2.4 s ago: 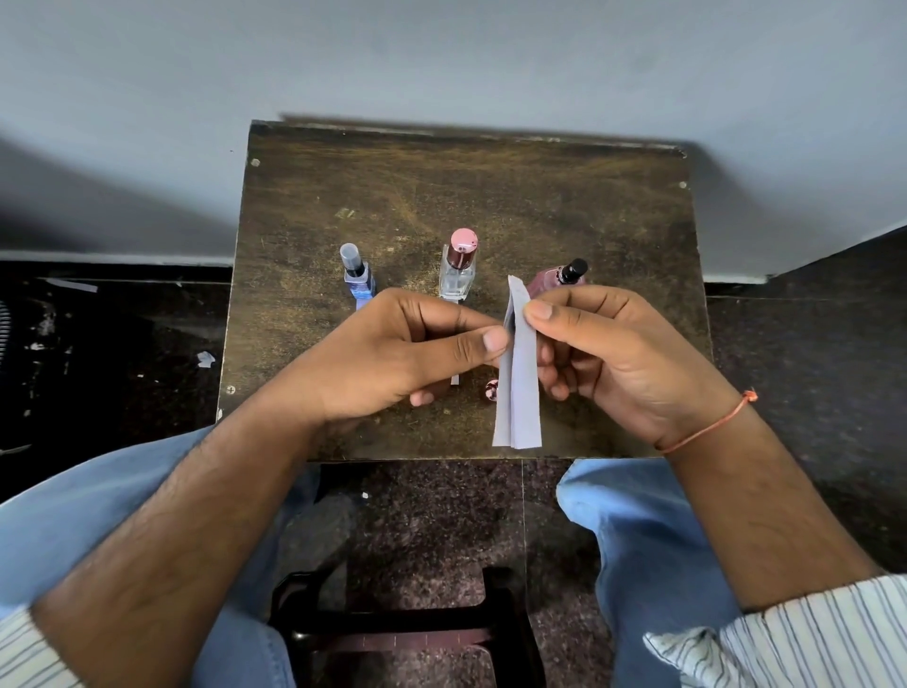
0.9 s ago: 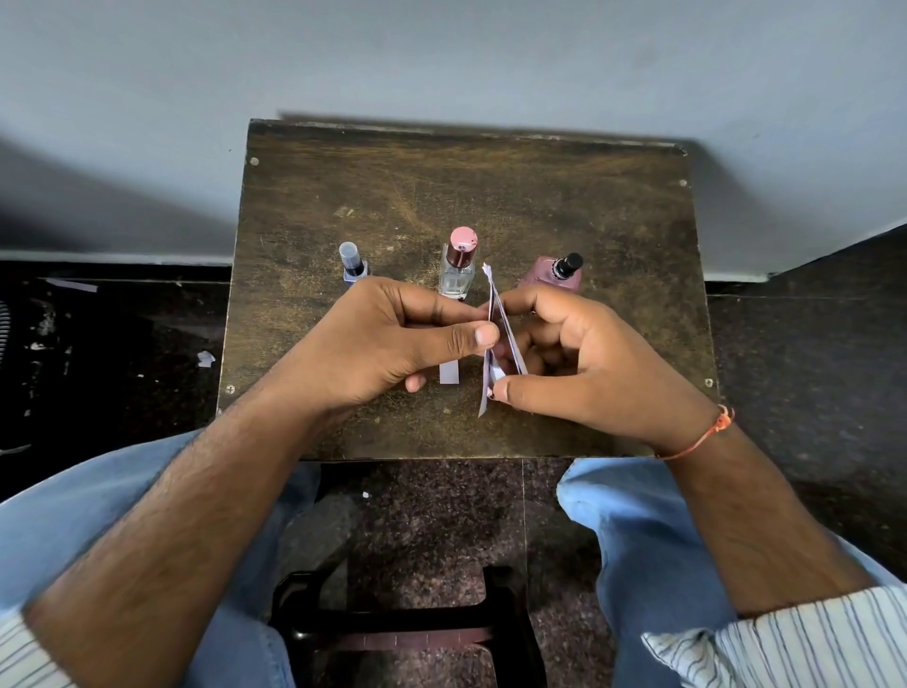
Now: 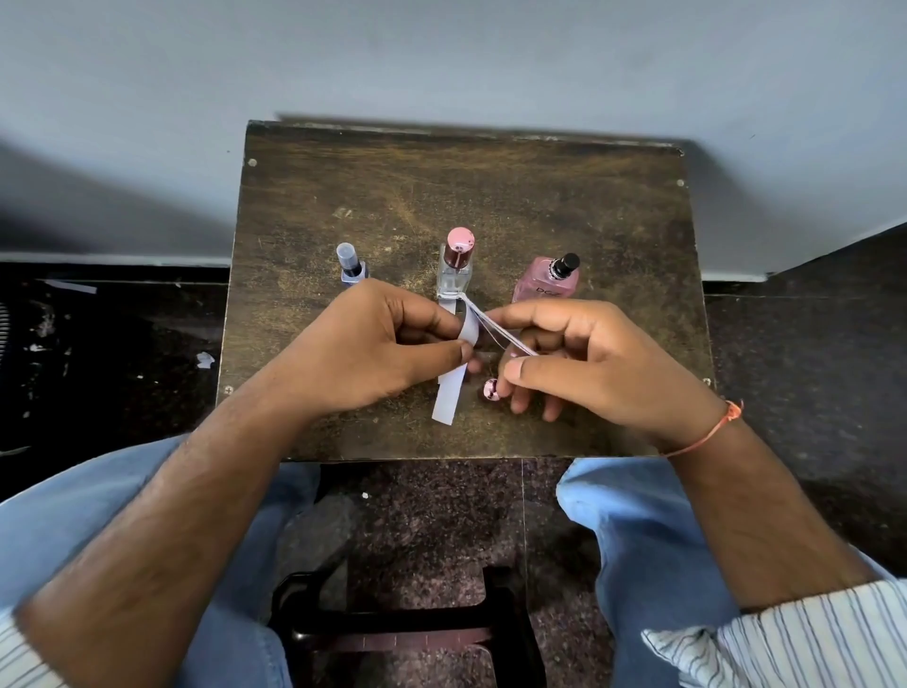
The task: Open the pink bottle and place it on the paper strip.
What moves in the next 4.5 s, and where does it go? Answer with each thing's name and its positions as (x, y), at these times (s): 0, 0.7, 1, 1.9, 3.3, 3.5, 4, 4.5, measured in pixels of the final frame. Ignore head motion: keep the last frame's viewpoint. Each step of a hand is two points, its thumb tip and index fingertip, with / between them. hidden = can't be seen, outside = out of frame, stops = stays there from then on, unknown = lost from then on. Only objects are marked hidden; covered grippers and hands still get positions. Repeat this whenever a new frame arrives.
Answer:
white paper strip with pointed tip: (455, 366) (449, 380) (448, 377) (470, 355) (498, 342) (500, 340) (508, 337) (481, 345)
white paper strip: (503, 331) (467, 375) (468, 368) (501, 377) (558, 439) (566, 436) (621, 445) (701, 301)
left hand: (460, 351)/(473, 351) (466, 344)/(459, 361) (466, 334)/(465, 349) (474, 324)/(490, 305) (474, 331)/(487, 316) (475, 329)/(488, 315) (470, 327)/(482, 309) (478, 327)/(491, 311)
right hand: (507, 368)/(481, 324) (493, 348)/(493, 363) (494, 355)/(496, 377) (495, 340)/(483, 360) (515, 382)/(530, 399) (519, 387)/(536, 402) (536, 402)/(543, 412) (689, 269)/(664, 290)

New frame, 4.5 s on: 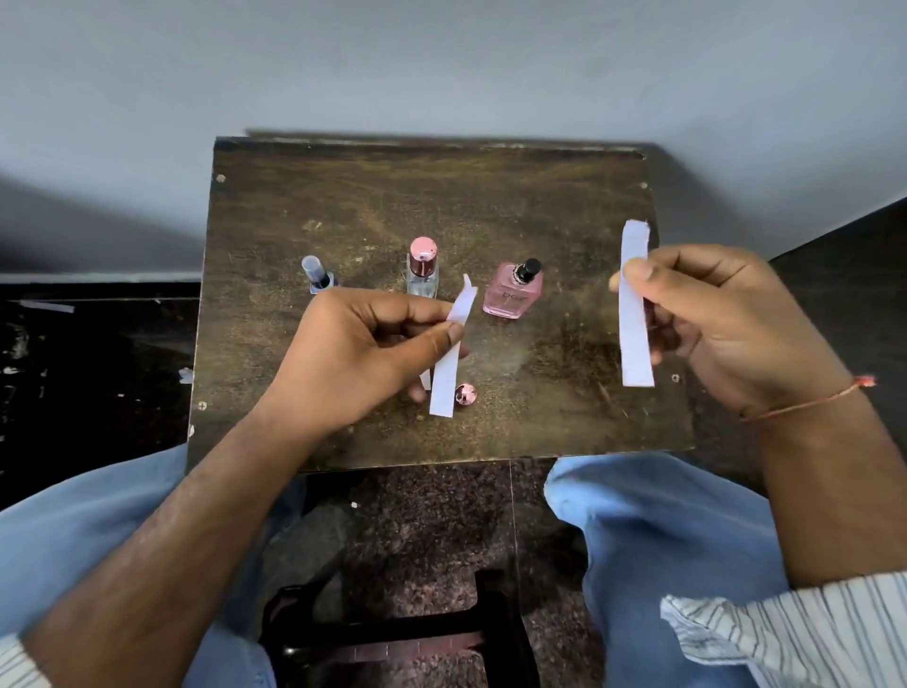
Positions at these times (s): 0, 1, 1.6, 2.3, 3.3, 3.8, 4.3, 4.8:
pink perfume bottle: (513, 289) (513, 289) (512, 288) (543, 296) (539, 307) (567, 310) (564, 315) (589, 296)
white paper strip with pointed tip: (449, 352) (450, 371) (450, 371) (448, 369) (481, 356) (485, 347) (481, 346) (489, 347)
white paper strip: (635, 304) (639, 321) (626, 284) stops
left hand: (445, 334)/(457, 318) (448, 345)/(457, 357) (447, 345)/(457, 360) (447, 340)/(455, 357) (476, 329)/(486, 347) (478, 322)/(488, 340) (473, 321)/(482, 336) (481, 323)/(487, 339)
right hand: (641, 271)/(620, 292) (618, 300)/(663, 276) (512, 305)/(514, 272) (537, 275)/(508, 252) (540, 268)/(523, 316) (528, 290)/(526, 325) (521, 294)/(522, 333) (540, 284)/(529, 316)

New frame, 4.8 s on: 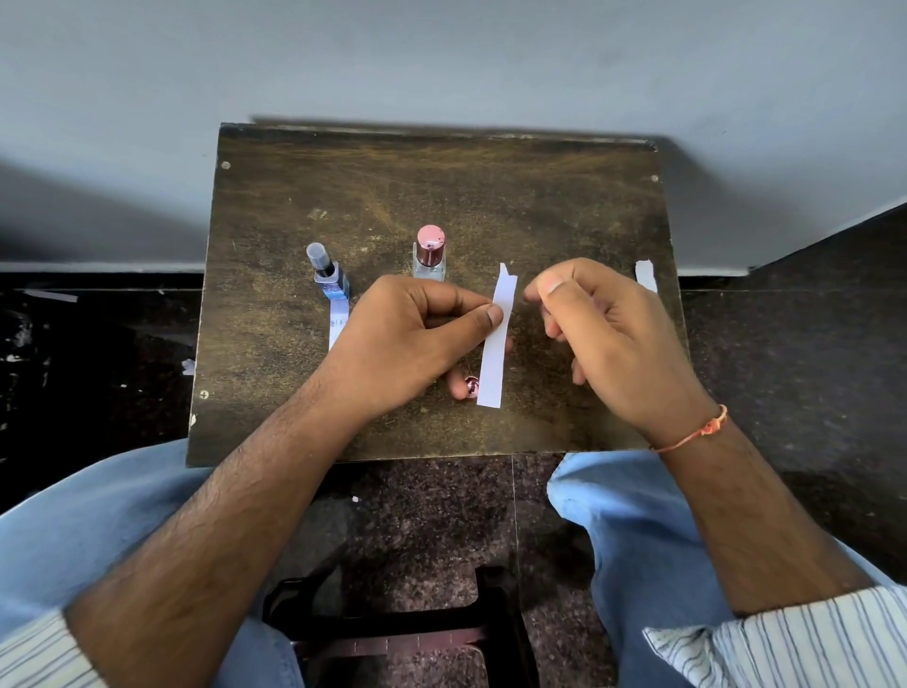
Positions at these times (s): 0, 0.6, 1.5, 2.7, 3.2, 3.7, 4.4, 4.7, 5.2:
pink perfume bottle: (599, 289) (627, 270) (644, 283) (644, 283) (644, 283) (644, 283) (628, 287) (608, 295) (546, 356)
shiny pink bottle cap: (472, 386) (472, 386) (472, 386) (472, 386) (472, 386) (472, 386) (485, 373) (516, 340) (517, 307)
white paper strip with pointed tip: (496, 339) (520, 338) (550, 334) (516, 326) (529, 320) stops
left hand: (488, 315)/(494, 331) (500, 311)/(507, 332) (516, 305)/(524, 324) (477, 336)/(465, 370) (472, 342)/(472, 361) (447, 365)/(470, 370) (491, 401)/(494, 368) (514, 368)/(521, 325) (511, 331)/(514, 290)
right hand: (550, 275)/(537, 308) (624, 271)/(630, 241) (635, 284)/(655, 271) (526, 323)/(541, 302) (538, 322)/(546, 300) (542, 377)/(641, 389) (615, 308)/(643, 273) (598, 313)/(621, 275) (541, 373)/(537, 327)

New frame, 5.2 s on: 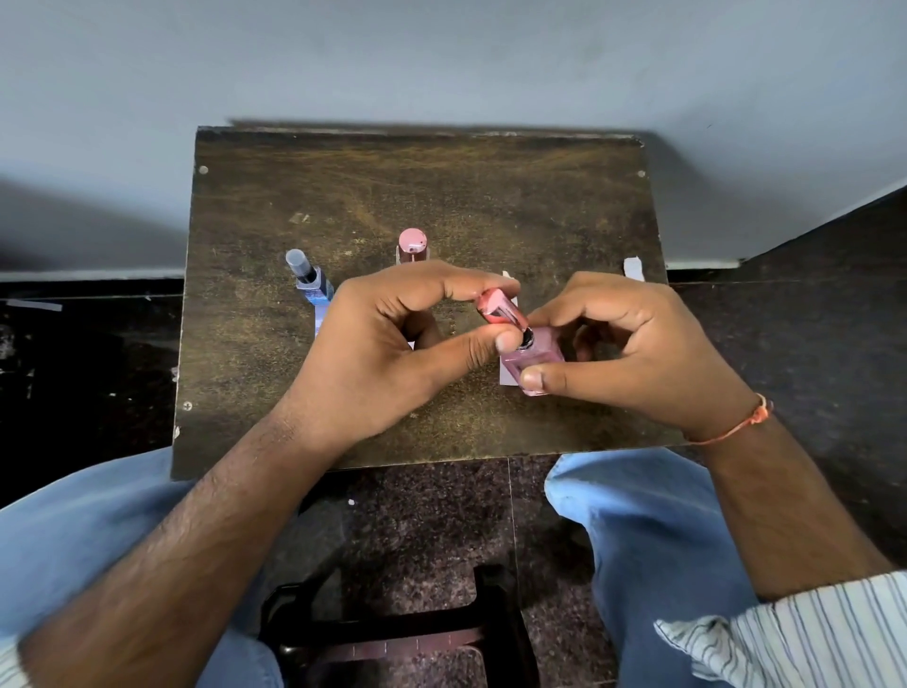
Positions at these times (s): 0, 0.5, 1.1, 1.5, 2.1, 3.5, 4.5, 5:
pink perfume bottle: (533, 359) (545, 365) (582, 294) (563, 261) (532, 269) stops
shiny pink bottle cap: (502, 311) (514, 325) (589, 248) (588, 227) (552, 237) (544, 243) stops
white paper strip: (633, 270) (633, 270) (633, 270) (633, 270) (633, 270) (633, 270) (653, 323) (652, 323)
left hand: (496, 335)/(499, 293) (514, 349)/(524, 308) (520, 388)/(528, 332) (508, 369)/(526, 332) (516, 374)/(536, 340) (503, 363)/(523, 314) stops
right hand: (529, 376)/(524, 330) (533, 376)/(529, 338) (583, 304)/(590, 267) (569, 273)/(577, 229) (542, 279)/(541, 238) (662, 305)/(652, 247) (650, 343)/(637, 276) (656, 337)/(642, 271)

